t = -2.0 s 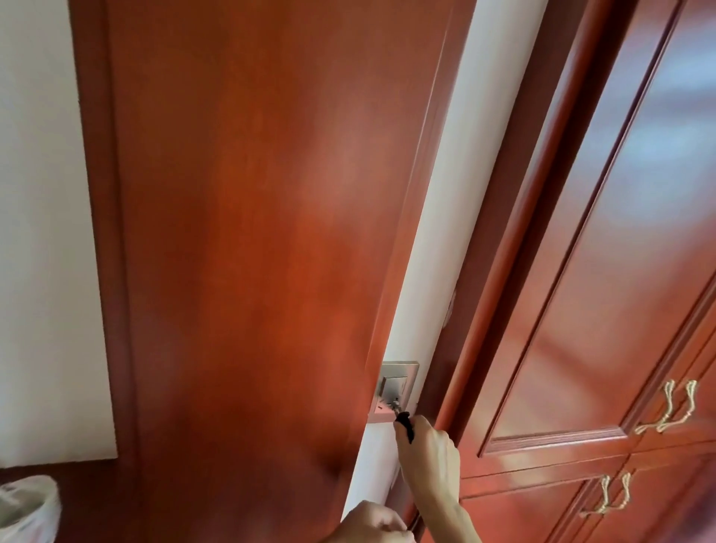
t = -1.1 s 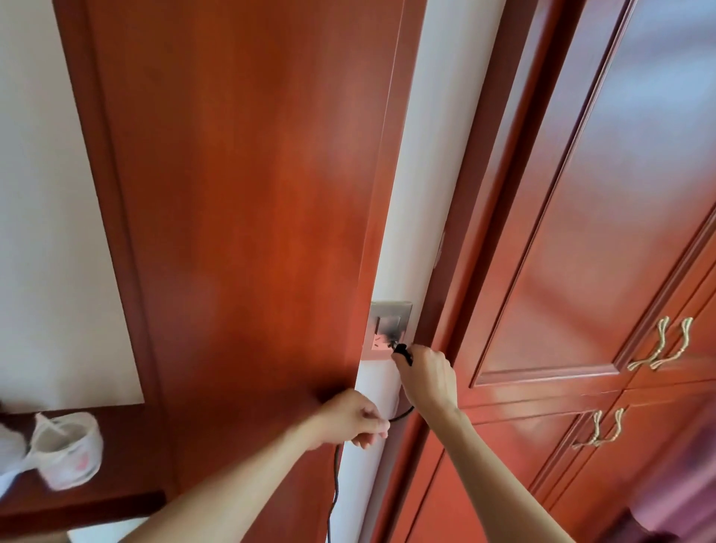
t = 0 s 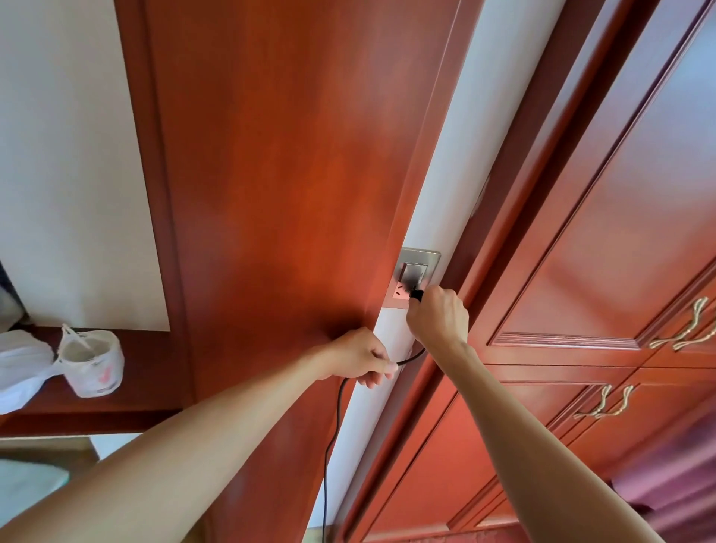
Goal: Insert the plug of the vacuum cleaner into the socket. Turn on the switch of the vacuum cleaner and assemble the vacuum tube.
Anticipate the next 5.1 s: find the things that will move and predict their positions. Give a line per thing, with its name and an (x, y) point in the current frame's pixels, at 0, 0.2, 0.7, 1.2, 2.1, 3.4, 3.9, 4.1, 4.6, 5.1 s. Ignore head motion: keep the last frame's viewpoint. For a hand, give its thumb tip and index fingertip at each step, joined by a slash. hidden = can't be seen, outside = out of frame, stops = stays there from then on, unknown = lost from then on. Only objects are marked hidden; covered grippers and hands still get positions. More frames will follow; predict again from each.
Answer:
black power cord with plug: (407, 360) (406, 365) (408, 361) (394, 357) (362, 447) outside stops
left hand: (393, 364)/(386, 376) (395, 368)/(389, 381) (397, 365)/(393, 379) (378, 367)/(374, 377) outside outside outside outside outside outside
right hand: (423, 300)/(424, 308) (424, 305)/(421, 307) (416, 302)/(414, 310) (417, 302)/(412, 299) outside outside outside outside outside outside

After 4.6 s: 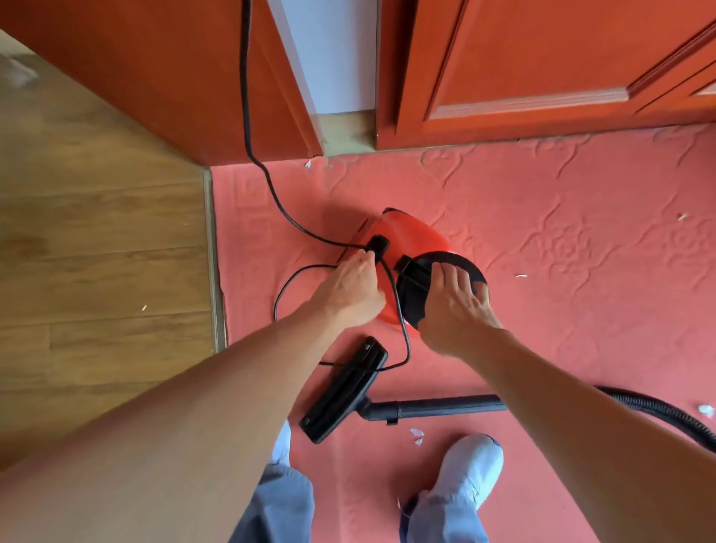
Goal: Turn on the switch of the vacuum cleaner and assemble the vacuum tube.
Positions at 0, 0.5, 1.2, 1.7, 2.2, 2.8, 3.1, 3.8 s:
black vacuum hose with tube and floor nozzle: (626, 397) (626, 397) (626, 397) (626, 397) (626, 397) (626, 397) (662, 441) (709, 498)
left hand: (370, 287)/(370, 255) (375, 282)/(376, 241) (377, 277)/(379, 255) (368, 315)/(372, 316) (404, 412)/(402, 421) (369, 499)/(367, 504) (464, 493)/(469, 512) outside
right hand: (428, 314)/(436, 263) (418, 327)/(439, 270) (418, 325)/(438, 270) (421, 316)/(439, 258) (477, 499)/(476, 486) (592, 514)/(580, 503) (711, 534)/(690, 527) outside

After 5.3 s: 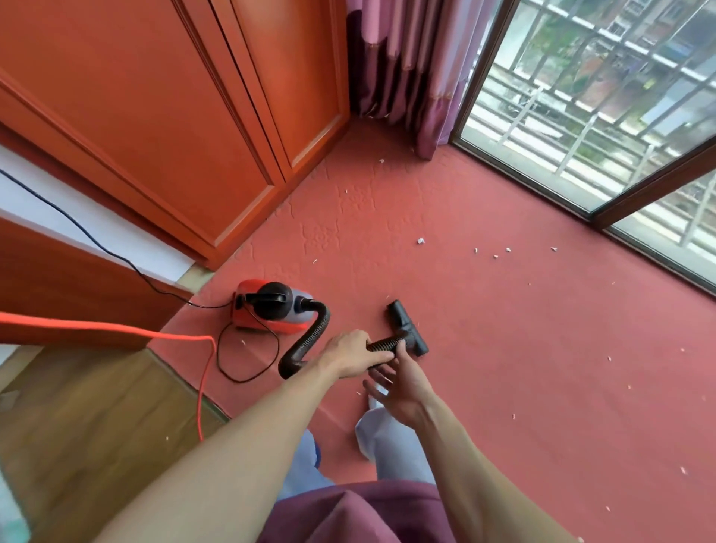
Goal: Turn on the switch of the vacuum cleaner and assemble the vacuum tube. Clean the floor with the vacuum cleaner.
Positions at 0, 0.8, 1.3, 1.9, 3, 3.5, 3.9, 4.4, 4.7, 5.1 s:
black vacuum hose with tube and floor nozzle: (380, 346) (388, 306) (408, 263) (388, 194) (420, 111) (422, 105) (424, 114) (434, 155) (434, 169) (434, 168)
left hand: (395, 351)/(369, 360) (385, 323)/(353, 319) (392, 285)/(370, 271) (368, 165)/(344, 189) (426, 71)/(407, 88) (428, 60)/(411, 75) (433, 53)/(422, 93) (439, 112)/(433, 139) (435, 135)/(433, 159) (435, 137)/(433, 157)
right hand: (395, 338)/(371, 349) (450, 291)/(424, 297) (447, 219)/(444, 230) (404, 139)/(405, 160) (438, 59)/(438, 69) (431, 56)/(433, 60) (427, 76)/(426, 82) (426, 124)/(426, 126) (421, 144)/(421, 145) (410, 143)/(413, 146)

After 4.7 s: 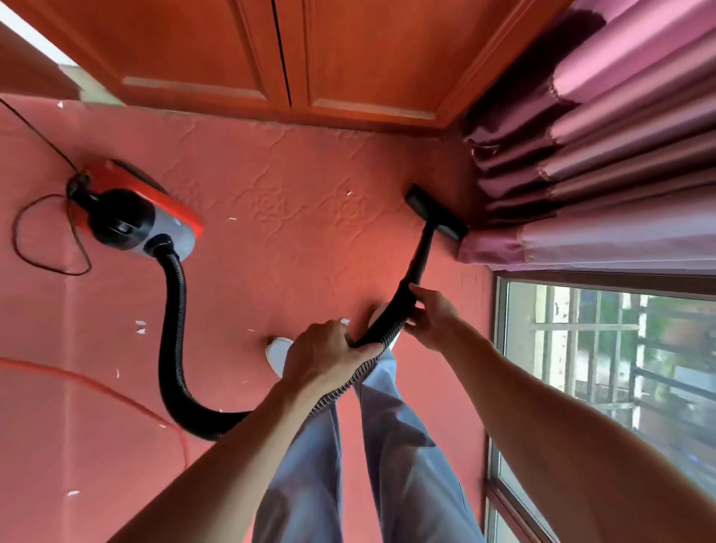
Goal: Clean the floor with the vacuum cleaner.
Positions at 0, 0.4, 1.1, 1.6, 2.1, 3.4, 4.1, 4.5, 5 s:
black vacuum hose with tube and floor nozzle: (386, 325) (382, 326) (375, 314) (386, 342) (345, 312) (223, 366) (220, 400) (242, 413) (279, 483)
left hand: (385, 339)/(353, 352) (386, 337)/(359, 349) (366, 321)/(347, 336) (374, 364)/(361, 359) (343, 325)/(332, 336) (207, 399)/(204, 404) (176, 448)/(182, 453) (201, 464)/(200, 471) (240, 528)/(227, 524)
right hand: (405, 290)/(400, 293) (395, 273)/(395, 279) (390, 271)/(388, 275) (400, 279)/(393, 287) (358, 249)/(361, 254) (215, 285)/(223, 292) (229, 332)/(239, 339) (252, 344)/(269, 342) (332, 424)/(325, 433)

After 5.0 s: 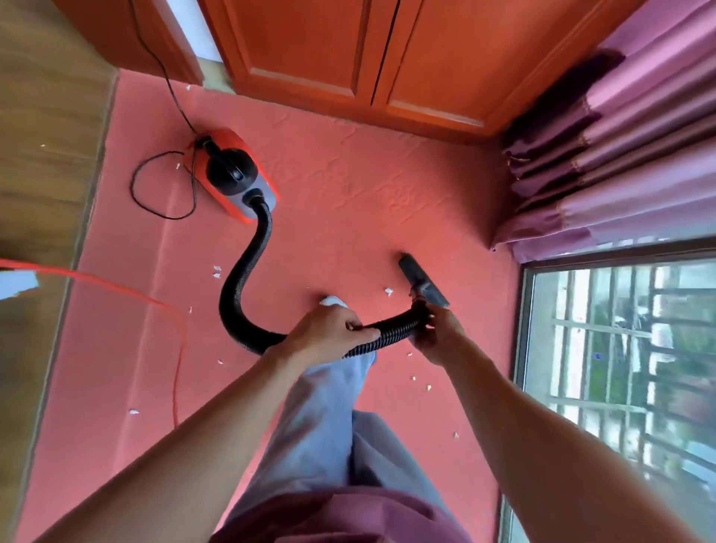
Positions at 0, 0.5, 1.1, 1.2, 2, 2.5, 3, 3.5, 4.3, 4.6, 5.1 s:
black vacuum hose with tube and floor nozzle: (389, 330) (346, 416) (255, 421) (238, 415) (198, 376) (118, 443) (131, 322) (100, 281) (26, 314) (75, 283) (107, 273)
left hand: (378, 331)/(361, 339) (326, 436)/(300, 438) (220, 439)/(220, 426) (196, 434)/(196, 420) (94, 404)/(132, 359) (46, 461)/(50, 409) (14, 334)/(38, 275) outside/(22, 244) outside (3, 267)/(15, 257) (72, 265)/(62, 260)
right hand: (421, 308)/(416, 313) (382, 387)/(378, 392) (310, 395)/(304, 399) (299, 388)/(292, 388) (303, 384)/(290, 420) (214, 453)/(203, 488) (232, 358)/(234, 369) (204, 327)/(207, 337) (123, 336)/(111, 346) (149, 294)/(145, 301) (172, 278)/(164, 279)

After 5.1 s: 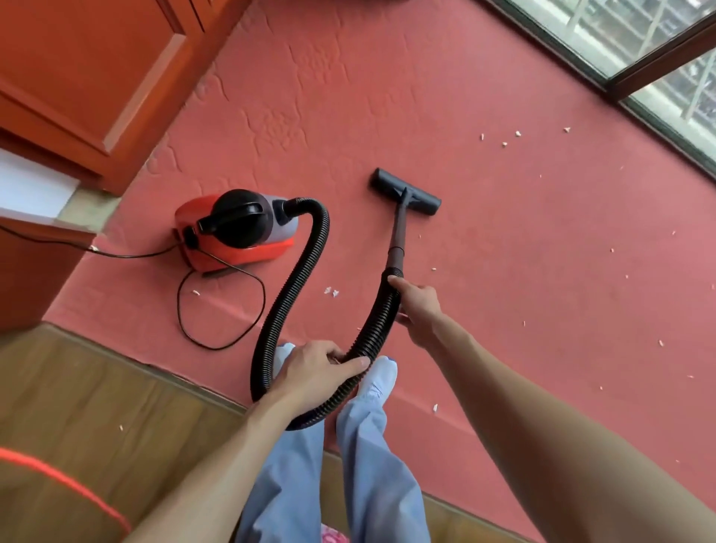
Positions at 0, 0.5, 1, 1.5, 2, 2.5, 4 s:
black vacuum hose with tube and floor nozzle: (373, 336) (335, 381) (209, 479) (300, 422) (240, 475) (265, 447) (278, 418)
left hand: (366, 357)/(349, 372) (331, 417)/(308, 409) outside/(154, 499) (274, 466)/(265, 452) (197, 535)/(182, 511) (230, 502)/(218, 479) (259, 451)/(245, 446)
right hand: (388, 281)/(388, 288) (354, 336)/(354, 347) (260, 418)/(265, 431) (331, 370)/(335, 387) (280, 412)/(275, 429) (299, 395)/(298, 406) (314, 372)/(317, 383)

